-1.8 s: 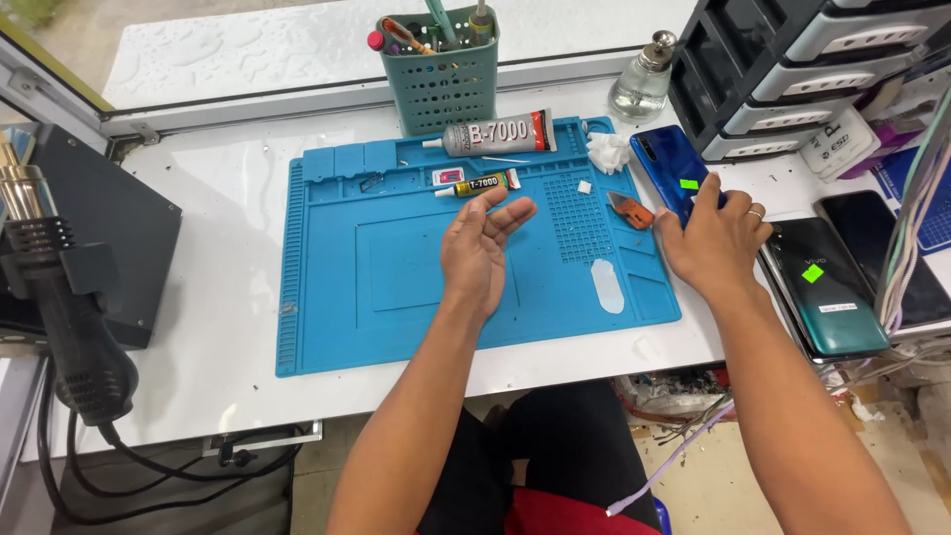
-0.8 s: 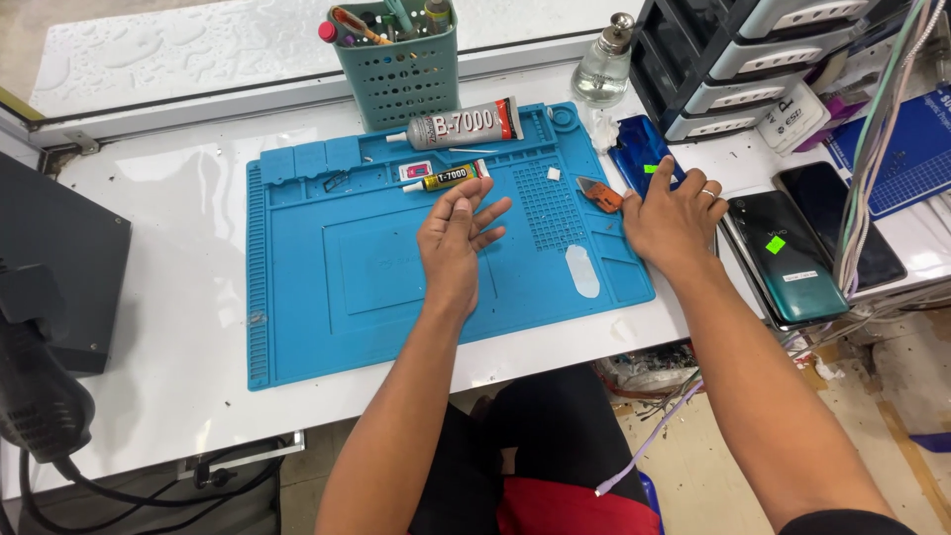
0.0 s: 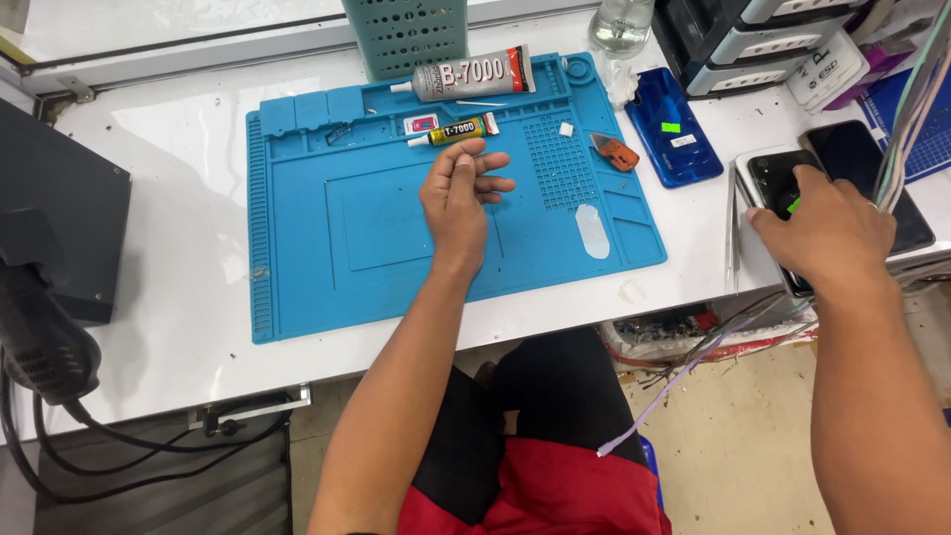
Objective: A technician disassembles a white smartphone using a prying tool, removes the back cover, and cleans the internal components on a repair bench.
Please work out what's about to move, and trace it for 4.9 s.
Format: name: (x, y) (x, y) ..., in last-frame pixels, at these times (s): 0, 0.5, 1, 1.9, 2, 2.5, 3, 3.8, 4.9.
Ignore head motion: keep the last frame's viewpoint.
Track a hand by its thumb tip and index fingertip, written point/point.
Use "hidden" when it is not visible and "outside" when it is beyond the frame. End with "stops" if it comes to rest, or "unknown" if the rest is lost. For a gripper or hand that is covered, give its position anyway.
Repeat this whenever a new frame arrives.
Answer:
black and green smartphone: (796, 213) (818, 199) (843, 187) (810, 175) (805, 165) (792, 155) (795, 163) (787, 160) (787, 160)
white smartphone: (788, 217) (788, 217) (788, 217) (788, 217) (788, 217) (788, 217) (788, 217) (810, 209) (670, 251)
left hand: (464, 156)/(484, 145) (454, 161)/(476, 151) (445, 230)/(466, 220) (383, 259)/(406, 250) (382, 259)/(406, 250) (385, 256)/(408, 248) (386, 259)/(409, 250) (385, 261)/(407, 250) (534, 272)/(530, 237)
right hand: (752, 208)/(801, 175) (787, 189)/(829, 169) (800, 176)/(838, 155) (772, 191)/(797, 121) (767, 190)/(779, 114) (760, 175)/(755, 108) (762, 179)/(762, 112) (797, 245)/(848, 202) (716, 271)/(693, 233)

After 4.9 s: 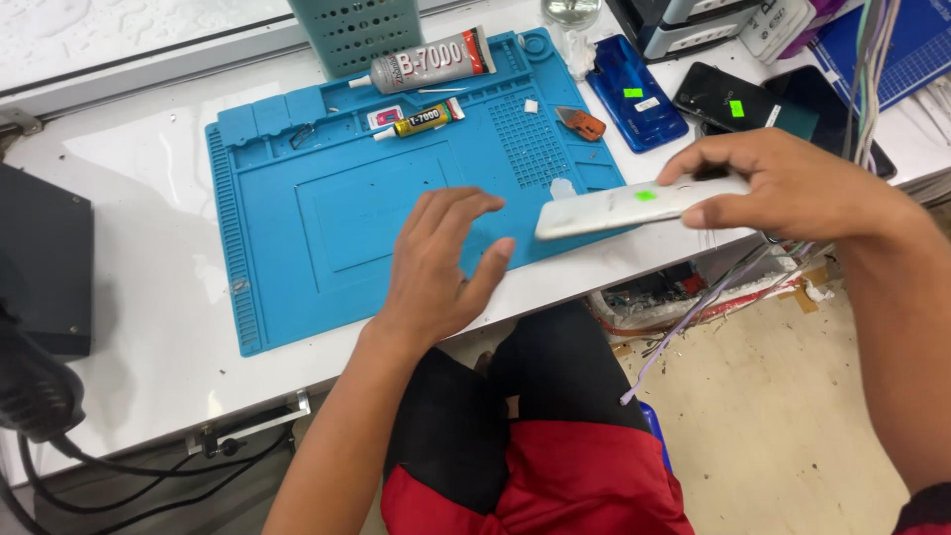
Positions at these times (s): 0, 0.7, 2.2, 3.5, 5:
white smartphone: (642, 207) (448, 144) (402, 179) stops
flat shiny metal prying tool: (568, 201) (568, 201) (563, 197) (450, 121) (446, 118)
left hand: (509, 239)/(502, 206) (484, 190)/(414, 127) (394, 124)/(382, 139) (405, 128)/(393, 141) (409, 139)/(402, 152)
right hand: (688, 220)/(663, 188) (480, 158)/(464, 101) (566, 201)/(581, 182) (433, 107)/(424, 124) (432, 106)/(428, 135)

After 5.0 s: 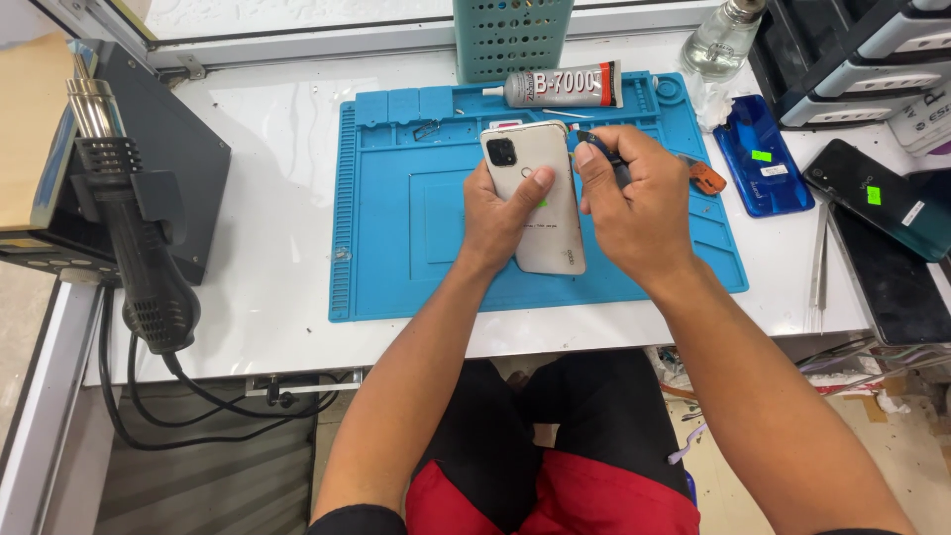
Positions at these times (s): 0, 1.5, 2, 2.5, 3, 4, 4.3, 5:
white smartphone: (535, 199) (555, 201) (554, 205) (567, 195) (549, 175) (555, 167) stops
flat shiny metal prying tool: (597, 150) (612, 211) (611, 212) (624, 227) (601, 209) (595, 207) stops
left hand: (553, 162)/(537, 170) (591, 165)/(566, 132) (579, 179)/(563, 154) (603, 186)/(602, 163) (584, 161)/(567, 160) (589, 155)/(579, 161) stops
right hand: (588, 136)/(573, 161) (599, 196)/(592, 201) (591, 203)/(583, 214) (611, 215)/(602, 231) (584, 194)/(583, 210) (585, 193)/(577, 211) stops

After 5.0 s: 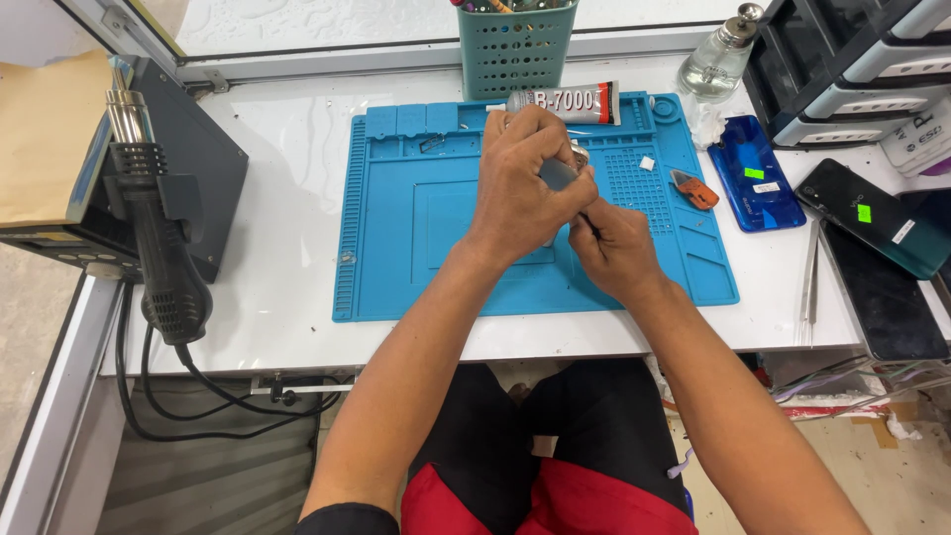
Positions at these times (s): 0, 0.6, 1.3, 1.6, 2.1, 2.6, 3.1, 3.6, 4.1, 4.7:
white smartphone: (548, 183) (543, 186) (524, 191) (539, 215) (535, 246) (533, 237) (536, 209) (548, 197) (531, 201) (533, 201)
flat shiny metal prying tool: (588, 224) (581, 229) (583, 235) (625, 221) (624, 217) (627, 221) (659, 206) (640, 176) (600, 202) (590, 212)
left hand: (581, 169)/(568, 178) (575, 174)/(560, 175) (505, 149)/(488, 158) (486, 202)/(483, 169) (570, 306)/(552, 262) (556, 263)/(576, 256) (590, 223)/(575, 212) (558, 186)/(555, 189) (559, 220)/(554, 200) (544, 217)/(546, 210)
right hand: (576, 211)/(573, 229) (569, 222)/(567, 233) (546, 234)/(555, 234) (596, 236)/(616, 248) (591, 236)/(601, 243) (589, 240)/(591, 241) (637, 207)/(617, 188) (629, 172)/(616, 194) (591, 189)/(580, 209) (584, 204)/(582, 218)

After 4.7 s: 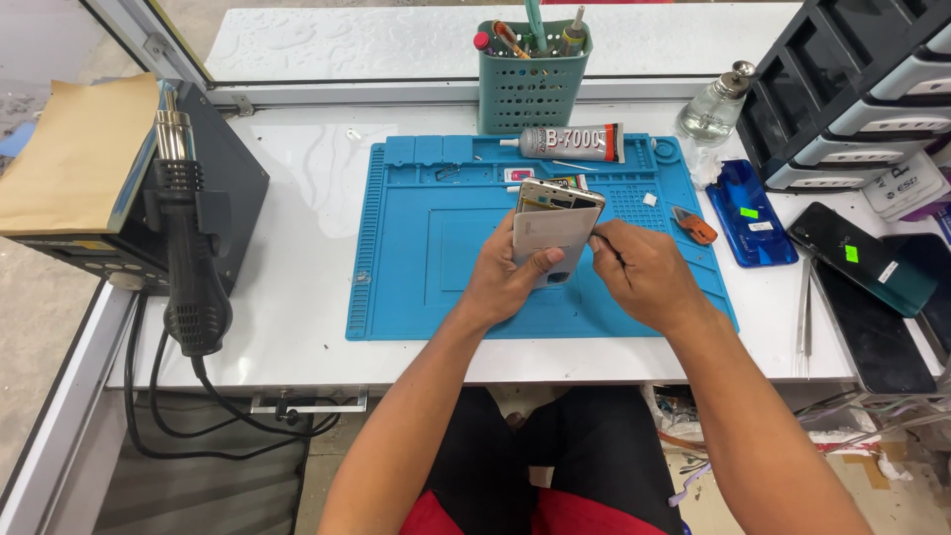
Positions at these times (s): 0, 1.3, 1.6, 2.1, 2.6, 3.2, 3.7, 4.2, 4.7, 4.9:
flat shiny metal prying tool: (603, 242) (598, 249) (600, 247) (597, 249) (601, 255) (597, 262) (611, 260) (612, 254) (612, 246) (607, 252)
left hand: (564, 245)/(564, 239) (573, 261)/(572, 229) (568, 254)/(561, 218) (568, 251)/(563, 220) (573, 253)/(565, 221) (568, 253)/(565, 220) (576, 249)/(570, 225) (578, 255)/(578, 230) stops
right hand: (599, 235)/(595, 248) (593, 242)/(608, 267) (595, 242)/(604, 266) (592, 245)/(589, 257) (593, 245)/(587, 260) (592, 250)/(583, 261) (605, 252)/(597, 267) (607, 247)/(599, 258) (611, 232)/(601, 255) (602, 244)/(601, 264)

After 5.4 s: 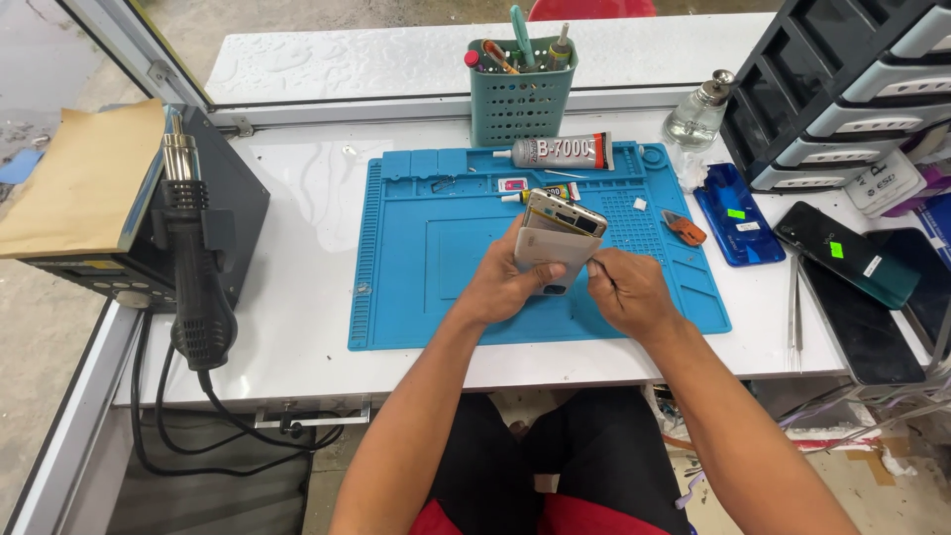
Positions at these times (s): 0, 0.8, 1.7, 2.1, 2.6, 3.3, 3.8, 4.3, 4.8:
flat shiny metal prying tool: (600, 269) (600, 274) (598, 276) (597, 279) (607, 270) (601, 277) (616, 274) (632, 286) (635, 288)
right hand: (593, 260)/(597, 277) (592, 266)/(596, 280) (593, 269)/(596, 282) (590, 270)/(590, 283) (603, 267)/(593, 278) (595, 267)/(594, 280) (616, 280)/(606, 271) (622, 292)/(613, 286) (622, 300)/(616, 295)

